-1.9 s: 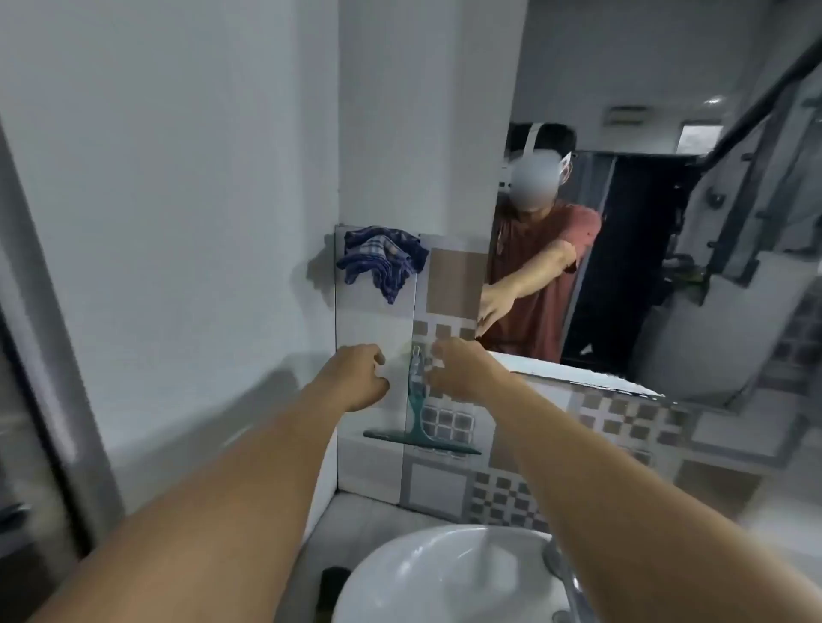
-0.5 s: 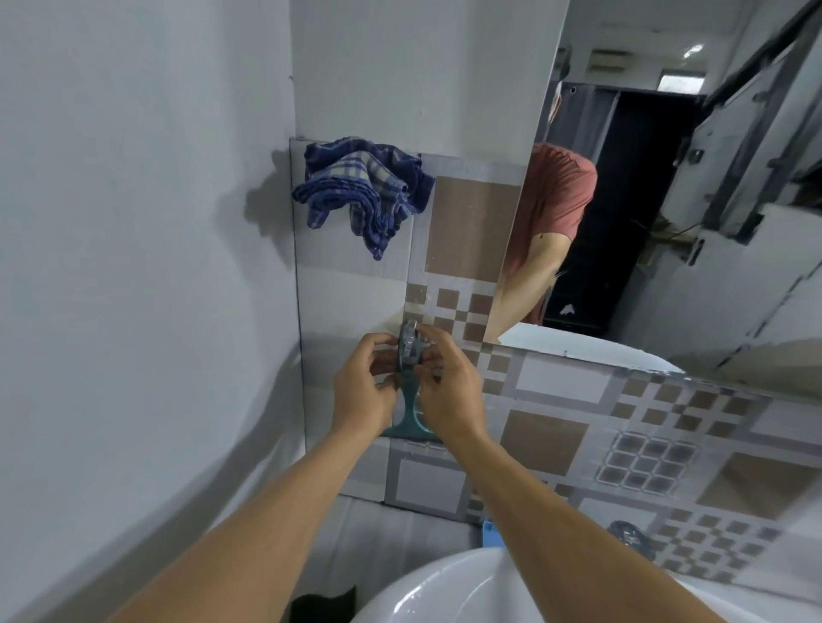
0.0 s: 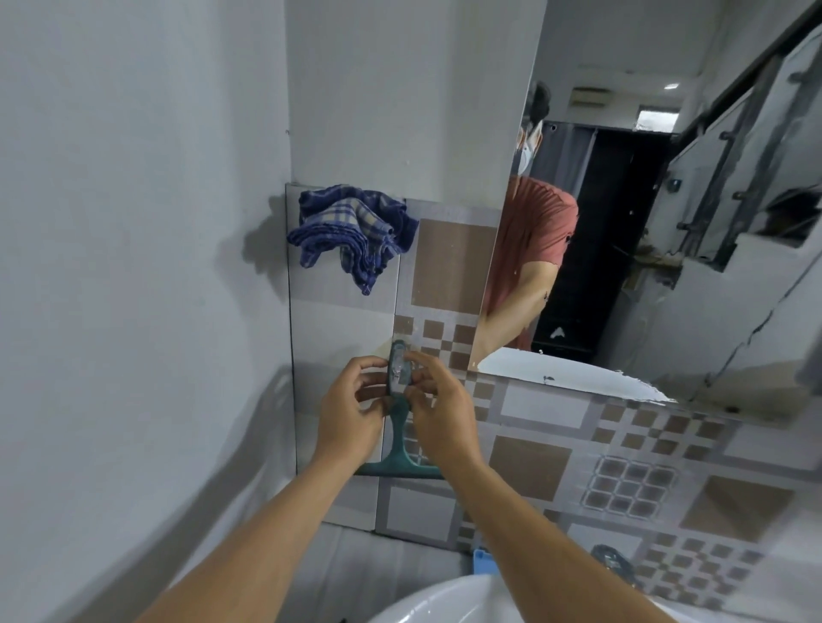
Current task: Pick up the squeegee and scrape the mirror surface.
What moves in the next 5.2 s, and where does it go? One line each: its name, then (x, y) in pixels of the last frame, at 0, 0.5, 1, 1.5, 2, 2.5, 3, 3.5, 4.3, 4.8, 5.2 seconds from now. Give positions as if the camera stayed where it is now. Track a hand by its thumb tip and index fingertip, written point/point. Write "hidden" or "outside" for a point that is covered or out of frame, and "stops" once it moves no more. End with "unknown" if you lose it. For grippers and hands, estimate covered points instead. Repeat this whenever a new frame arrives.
teal squeegee: (398, 426) (398, 409) (501, 467) outside (741, 537) outside outside outside outside outside outside
left hand: (393, 396)/(389, 364) (395, 370)/(397, 338) (488, 395)/(506, 337) (796, 557)/outside outside outside outside (611, 183)/(598, 98) (601, 222)/(606, 112) (611, 214)/(616, 101) (611, 214)/(611, 104)
right hand: (414, 389)/(410, 353) (419, 360)/(411, 327) (528, 383)/(535, 282) outside outside outside outside outside outside outside outside

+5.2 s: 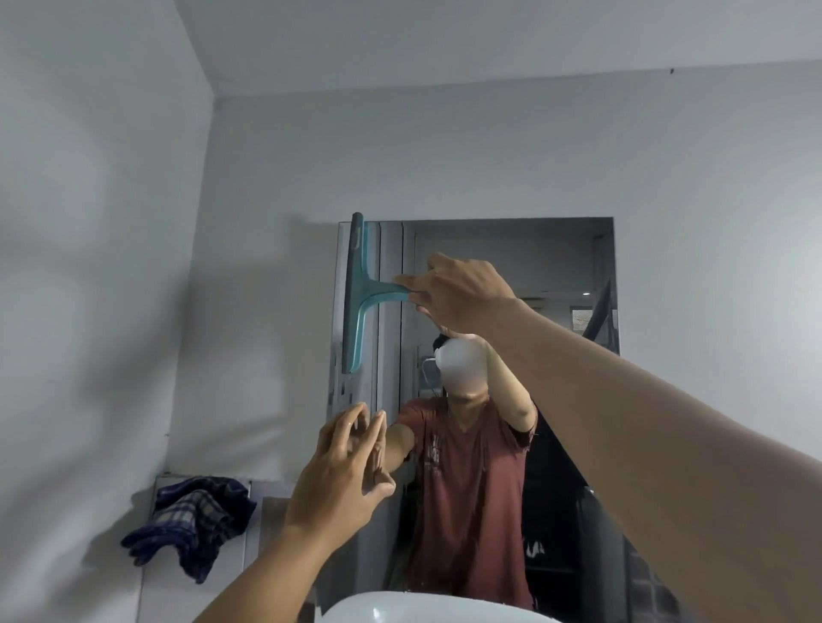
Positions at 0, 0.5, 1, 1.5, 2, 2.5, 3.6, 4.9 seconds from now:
teal squeegee: (379, 290) (434, 291) (481, 289) (507, 288) (535, 284) (555, 290) (460, 362) (490, 417)
left hand: (396, 486)/(378, 410) (393, 493)/(379, 416) (392, 512)/(378, 420) (391, 514)/(379, 423) (392, 517)/(382, 425) (389, 517)/(381, 424) (359, 555)/(362, 484) (360, 564)/(358, 481)
right hand: (411, 284)/(394, 263) (469, 296)/(455, 272) (512, 310)/(505, 274) (543, 309)/(534, 279) (579, 300)/(566, 277) (592, 316)/(586, 290) (433, 379)/(461, 377) (530, 444)/(516, 402)

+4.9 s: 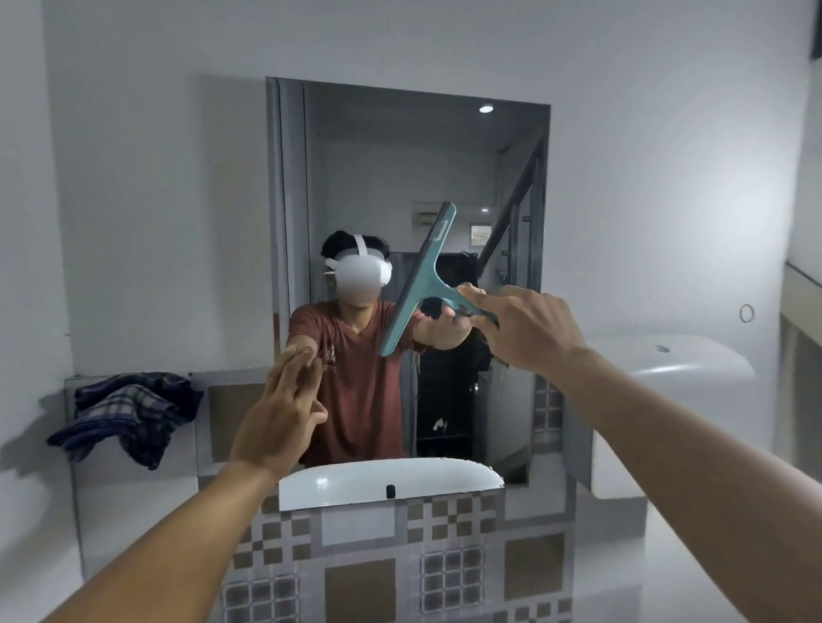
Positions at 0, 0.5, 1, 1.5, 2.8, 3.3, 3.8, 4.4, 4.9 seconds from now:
teal squeegee: (441, 290) (488, 291) (497, 322) (437, 353) (380, 375) (400, 390) (482, 403) (499, 430) (459, 466)
left hand: (320, 430)/(311, 361) (313, 437)/(319, 367) (314, 433)/(313, 370) (313, 484)/(314, 413) (289, 394)/(289, 378) (296, 362)/(295, 314) (293, 364)/(301, 321) (297, 353)/(304, 315) (292, 357)/(301, 314)
right hand: (476, 309)/(463, 276) (522, 313)/(511, 284) (500, 355)/(509, 328) (412, 369)/(442, 357) (385, 420)/(399, 381) (419, 426)/(420, 384) (515, 438)/(508, 399) (515, 471)/(517, 436) (430, 492)/(457, 474)

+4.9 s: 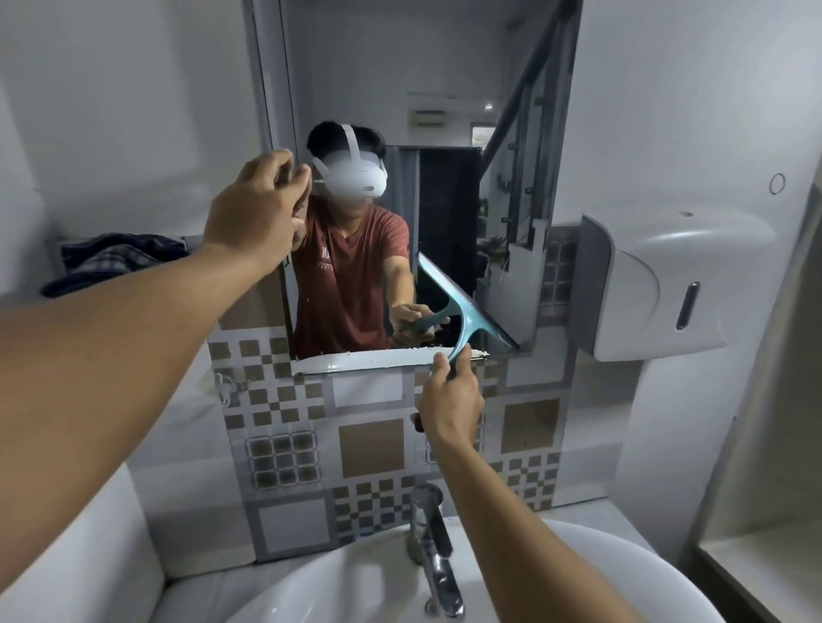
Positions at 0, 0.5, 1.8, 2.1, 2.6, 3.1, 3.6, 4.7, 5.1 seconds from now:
teal squeegee: (467, 330) (401, 346) (364, 416) (389, 402) (380, 394) (408, 419) (442, 393) (185, 468) (201, 467)
left hand: (292, 219)/(297, 170) (293, 221)/(297, 166) (303, 281)/(311, 238) (341, 372)/(370, 349) (398, 407)/(398, 377) (443, 376)/(433, 354) (453, 336)/(448, 300) (177, 425)/(158, 377) (196, 433)/(187, 395)
right hand: (439, 351)/(465, 340) (370, 367)/(388, 357) (373, 441)/(373, 436) (411, 417)/(416, 407) (457, 395)/(449, 373) (492, 330)/(476, 280) (488, 299)/(459, 215) (203, 402)/(188, 359) (220, 418)/(210, 378)

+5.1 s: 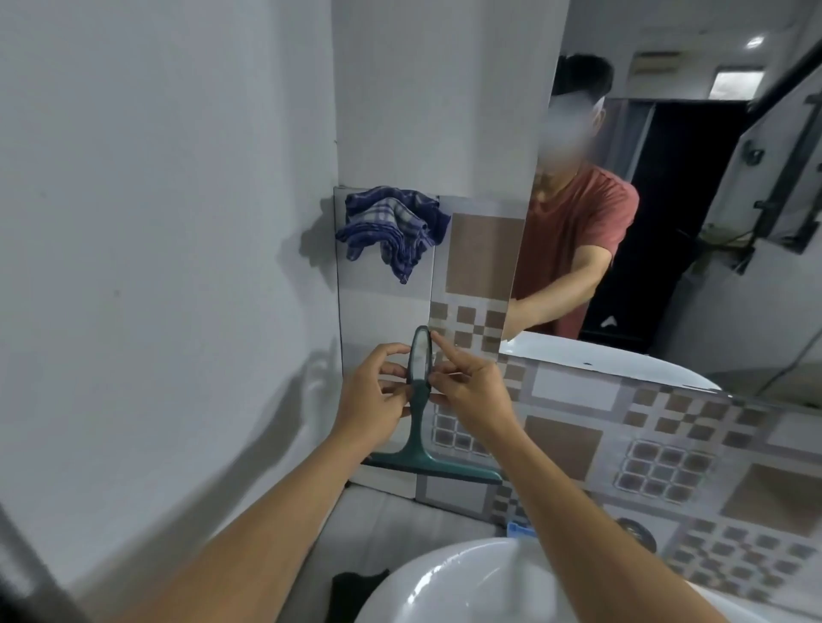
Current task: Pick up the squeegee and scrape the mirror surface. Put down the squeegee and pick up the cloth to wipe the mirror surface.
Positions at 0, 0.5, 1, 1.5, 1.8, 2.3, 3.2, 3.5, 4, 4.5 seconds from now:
teal squeegee: (416, 419) (431, 400) (428, 394) (432, 400) (432, 400) (432, 400) (432, 400) (432, 400) hidden hidden
blue plaid cloth: (393, 229) (393, 229) (393, 229) (393, 229) (404, 225) (400, 229) (625, 157) (780, 87) outside outside
left hand: (413, 385)/(412, 348) (425, 375)/(428, 338) (416, 385)/(424, 350) (391, 322)/(396, 316) (371, 193)/(369, 185) (352, 190)/(366, 191) (693, 35)/(692, 57) outside (613, 32)/(621, 2) (617, 72)/outside
right hand: (434, 377)/(430, 337) (447, 363)/(442, 332) (446, 378)/(441, 343) (458, 312)/(450, 304) (442, 211)/(447, 203) (441, 201)/(437, 214) (666, 111)/(704, 87) (806, 82)/outside outside outside

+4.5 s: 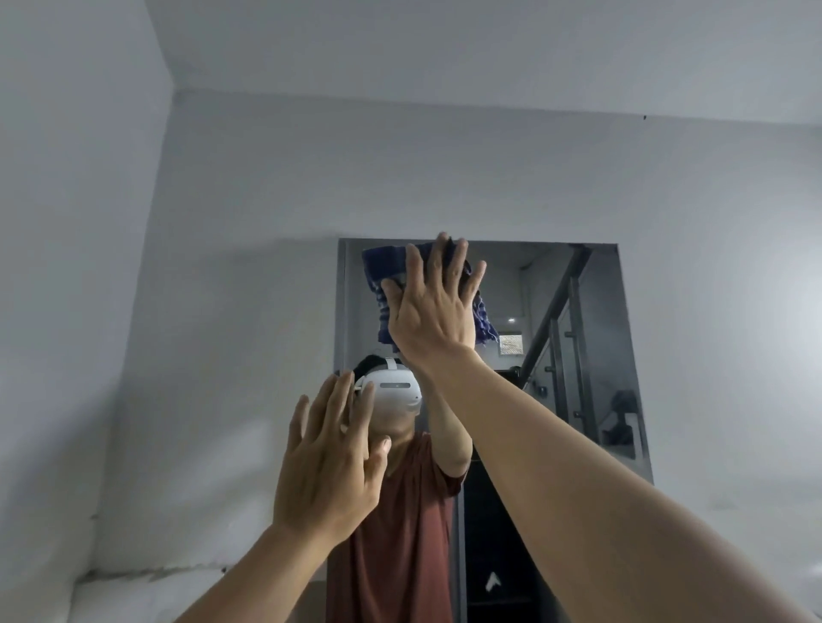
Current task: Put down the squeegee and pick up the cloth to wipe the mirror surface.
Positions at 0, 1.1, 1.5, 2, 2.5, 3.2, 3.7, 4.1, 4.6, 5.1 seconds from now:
blue plaid cloth: (426, 293) (448, 283) (525, 283) (590, 283) (604, 343) (544, 359) (404, 343) (383, 409) (447, 415) (566, 393)
left hand: (379, 441)/(363, 389) (403, 439)/(374, 382) (408, 442)/(377, 384) (407, 441)/(375, 388) (409, 465)/(371, 408) (391, 591)/(375, 512) outside/(373, 528) outside/(366, 556) outside/(369, 542) (401, 578)/(375, 544)
right hand: (394, 277)/(418, 242) (419, 276)/(424, 237) (502, 267)/(508, 231) (569, 262)/(582, 231) (588, 317)/(607, 288) (523, 340)/(540, 311) (371, 352)/(375, 304) (353, 431)/(340, 386) (424, 432)/(417, 380) (554, 382)/(556, 341)

